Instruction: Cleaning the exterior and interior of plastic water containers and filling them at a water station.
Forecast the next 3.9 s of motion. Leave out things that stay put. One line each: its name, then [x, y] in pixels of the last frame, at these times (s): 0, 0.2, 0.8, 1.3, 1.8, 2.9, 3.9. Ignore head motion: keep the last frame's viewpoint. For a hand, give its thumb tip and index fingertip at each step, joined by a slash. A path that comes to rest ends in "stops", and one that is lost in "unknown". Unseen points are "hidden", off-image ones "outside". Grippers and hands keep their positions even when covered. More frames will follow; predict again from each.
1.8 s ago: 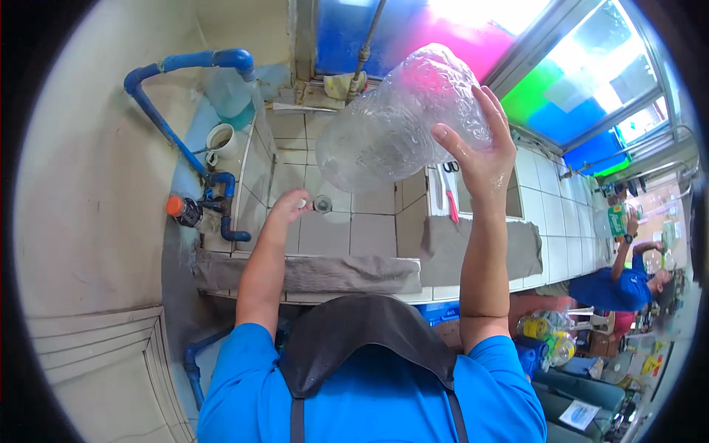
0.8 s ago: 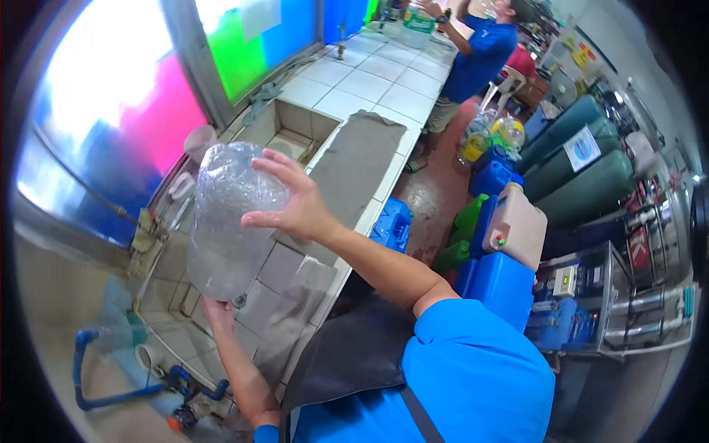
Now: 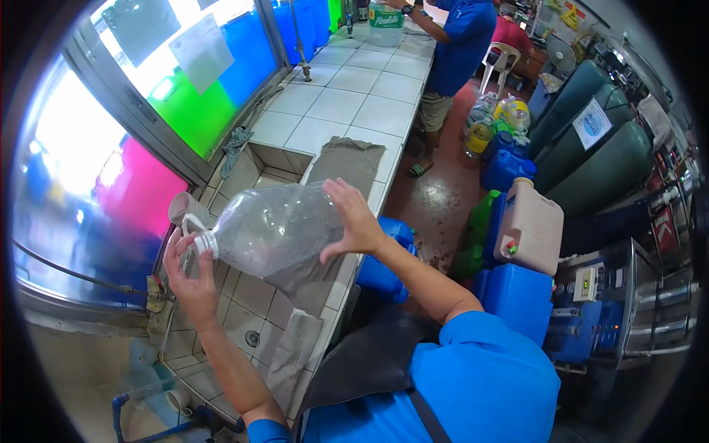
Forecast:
large clear unlabeled plastic bottle: [275, 229] [281, 213] [371, 82] [310, 75] [301, 90] stops
left hand: [202, 250]/[178, 231] [218, 222]/[198, 197] [344, 270]/[328, 244] stops
right hand: [320, 237]/[335, 181] [327, 247]/[331, 187] [360, 121]/[407, 93] [301, 112]/[344, 82] [326, 165]/[337, 144] [454, 334]/[460, 337] [517, 306]/[521, 305]

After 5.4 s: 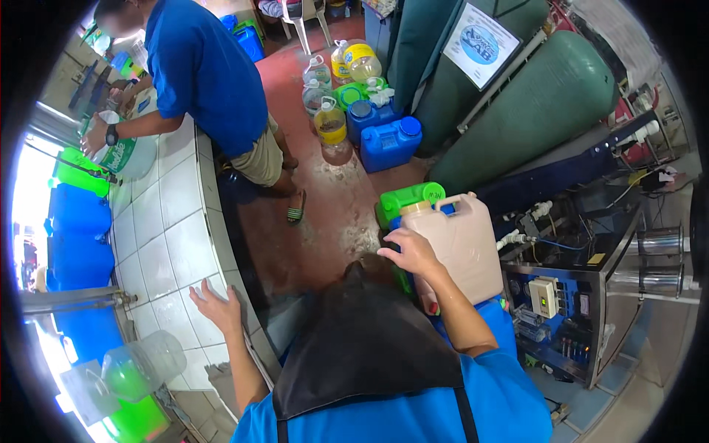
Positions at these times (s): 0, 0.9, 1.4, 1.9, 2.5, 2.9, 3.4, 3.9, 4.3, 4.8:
blue jerrycan with blue cap: [389, 144] [389, 144] [389, 144] [392, 146] [388, 142] [367, 160] [325, 158] [282, 203] [284, 262] [315, 323]
left hand: [227, 288]/[201, 279] [216, 244]/[188, 240] [213, 262]/[186, 255] [210, 267]/[179, 264] [208, 263]/[178, 261] [214, 258]/[185, 256] [225, 242]/[196, 241] [259, 235]/[248, 230] [307, 263]/[288, 262] [335, 305]/[324, 312]
right hand: [383, 250]/[390, 239] [368, 176]/[375, 180] [383, 150]/[391, 159] [394, 142]/[393, 154] [385, 140]/[385, 148] [362, 173]/[368, 170] [333, 170]/[334, 164] [300, 214]/[296, 213] [303, 248]/[298, 256] [308, 301]/[304, 315]

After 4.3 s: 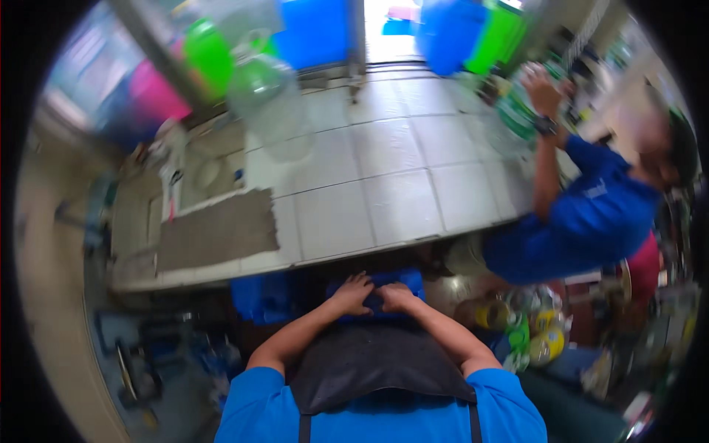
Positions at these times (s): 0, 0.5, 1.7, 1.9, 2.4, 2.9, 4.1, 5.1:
blue jerrycan with blue cap: [374, 292] [310, 326] [167, 366] [134, 352] [76, 253] [120, 225] [147, 211] [147, 211]
left hand: [369, 308]/[372, 288] [325, 328]/[319, 315] [178, 404]/[171, 401] [149, 401]/[143, 400] [82, 272]/[73, 265] [118, 208]/[119, 202] [192, 244]/[180, 231] [199, 237]/[189, 225]
right hand: [383, 305]/[377, 296] [334, 320]/[321, 312] [288, 267]/[278, 231] [283, 271]/[269, 234] [224, 275]/[220, 239] [222, 276]/[223, 238] [218, 291]/[219, 263] outside

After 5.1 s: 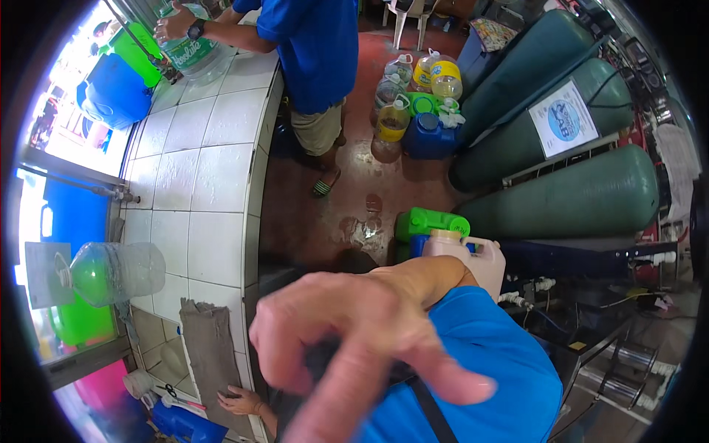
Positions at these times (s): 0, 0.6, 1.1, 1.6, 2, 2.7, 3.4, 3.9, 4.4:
tied bunch of blue and green jerrycans and a yellow-label bottle: [434, 109] [434, 109] [434, 109] [434, 109] [434, 109] [434, 102] [425, 131] [432, 177] [442, 142]
left hand: [227, 386]/[216, 393] [223, 380]/[210, 388] [238, 274]/[220, 266] [269, 219]/[267, 207] [284, 183]/[284, 180] [378, 122]/[377, 123] [323, 132]/[320, 134] [289, 200]/[290, 202] [315, 188]/[312, 191]
right hand: [494, 401]/[276, 429] [541, 377]/outside [446, 137]/[348, 148] [375, 151]/[382, 167] [412, 178]/[419, 182] [431, 145]/[431, 137] [435, 175]/[436, 176] [431, 220]/[436, 220] [396, 121]/[403, 115]

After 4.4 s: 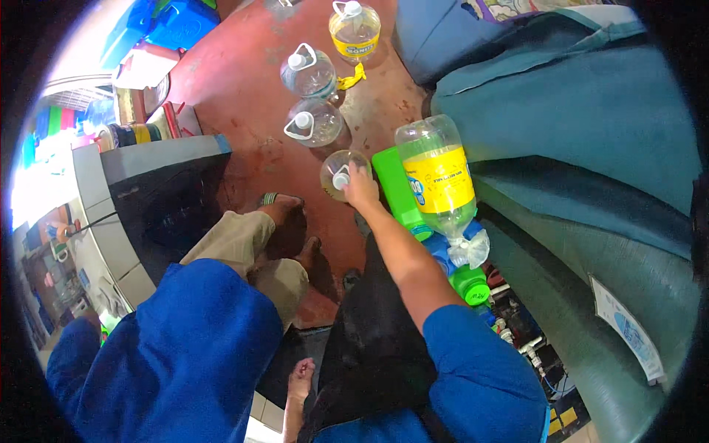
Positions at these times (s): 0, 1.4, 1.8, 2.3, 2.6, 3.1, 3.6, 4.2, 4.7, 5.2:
clear bottle with handwritten yellow label: [345, 175] [304, 212] [308, 194] [311, 169] [298, 169] [291, 158] [294, 177] [314, 216] [321, 256] [351, 326]
clear bottle with teal label: [315, 123] [315, 123] [315, 123] [315, 123] [315, 123] [315, 123] [310, 126] [305, 156] [319, 191] [317, 249]
clear bottle with teal label: [308, 73] [308, 73] [308, 73] [308, 73] [309, 75] [312, 62] [318, 75] [306, 94] [308, 130] [349, 154]
clear bottle with yellow label: [354, 31] [354, 31] [354, 31] [354, 31] [354, 31] [346, 29] [357, 43] [361, 49] [326, 54] [330, 70]
left hand: [312, 365]/[311, 359] [301, 222]/[294, 203] [305, 193]/[289, 167] [304, 176]/[298, 150] [306, 182]/[302, 162] [300, 175]/[295, 144] [305, 160]/[307, 150] [322, 201]/[320, 191] [338, 238]/[334, 228] [342, 295]/[341, 287]
right hand: [345, 185]/[350, 167] [311, 196]/[317, 180] [345, 145]/[355, 137] [313, 66]/[323, 56] [318, 74]/[324, 69] [334, 50]/[338, 47] [343, 71]/[348, 70] [337, 76]/[342, 74] [329, 97]/[337, 93] [336, 97]/[306, 94]

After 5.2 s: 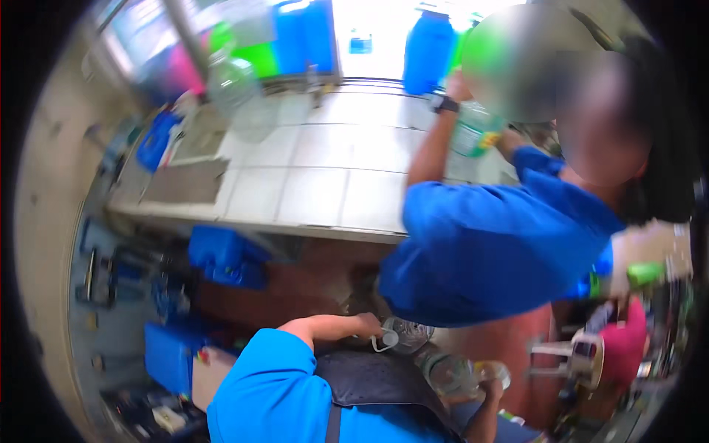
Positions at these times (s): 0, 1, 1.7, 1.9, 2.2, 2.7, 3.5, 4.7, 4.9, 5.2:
clear bottle with handwritten yellow label: [351, 336] [220, 335] [158, 319] [146, 323] [123, 313] [98, 261] [96, 204] [113, 247] [123, 263] [153, 288]
clear bottle with teal label: [407, 333] [265, 297] [132, 274] [121, 281] [111, 267] [104, 202] [124, 166] [141, 234] [159, 255] [194, 293]
clear bottle with teal label: [449, 374] hidden hidden hidden hidden hidden [262, 332] [217, 324] [219, 321] [232, 331]
clear bottle with yellow label: [490, 377] hidden hidden hidden hidden hidden [321, 340] [269, 327] [271, 328] [283, 335]
left hand: [368, 335]/[374, 336] [234, 319]/[234, 315] [123, 307]/[117, 297] [106, 305]/[101, 297] [85, 298]/[82, 290] [62, 241]/[60, 234] [83, 170]/[82, 164] [113, 212]/[111, 206] [128, 236]/[125, 233] [159, 279]/[159, 278]
right hand: [480, 379]/[488, 365] [477, 193]/[470, 168] [388, 97]/[368, 83] [339, 69]/[316, 64] [259, 48]/[248, 42] [334, 314]/[329, 314] [287, 347]/[297, 349] [240, 336]/[244, 336] [242, 334]/[246, 334] [251, 337]/[257, 336]

